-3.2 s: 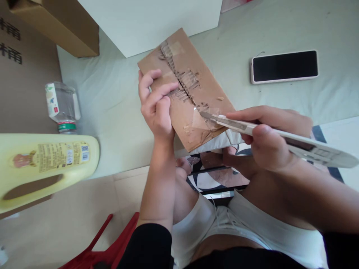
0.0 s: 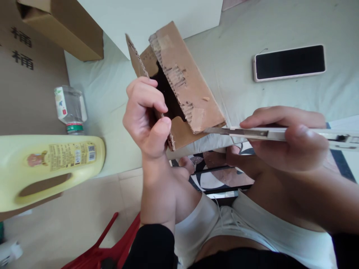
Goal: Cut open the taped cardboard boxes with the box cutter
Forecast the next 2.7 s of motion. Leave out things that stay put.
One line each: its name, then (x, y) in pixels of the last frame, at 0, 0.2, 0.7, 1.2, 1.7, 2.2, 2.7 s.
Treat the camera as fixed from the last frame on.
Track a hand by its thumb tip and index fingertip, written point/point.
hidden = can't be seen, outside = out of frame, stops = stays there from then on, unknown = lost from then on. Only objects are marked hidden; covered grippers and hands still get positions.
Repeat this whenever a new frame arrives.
small brown cardboard box: (177, 88) (177, 89) (177, 89) (175, 90) (175, 91) (172, 92) (189, 83)
white box cutter: (285, 134) (285, 135) (284, 135) (280, 114) (227, 113) (219, 114) hidden
left hand: (168, 117)/(163, 118) (162, 113)/(165, 115) (163, 110)/(166, 104) (175, 121)/(170, 104) (176, 126)/(170, 110) (175, 131)/(167, 114) (201, 125)/(189, 113)
right hand: (275, 125)/(240, 132) (279, 122)/(240, 130) (285, 121)/(242, 128) (295, 91)/(260, 115) (223, 114)/(217, 100) (233, 109)/(222, 95) (214, 125)/(209, 103)

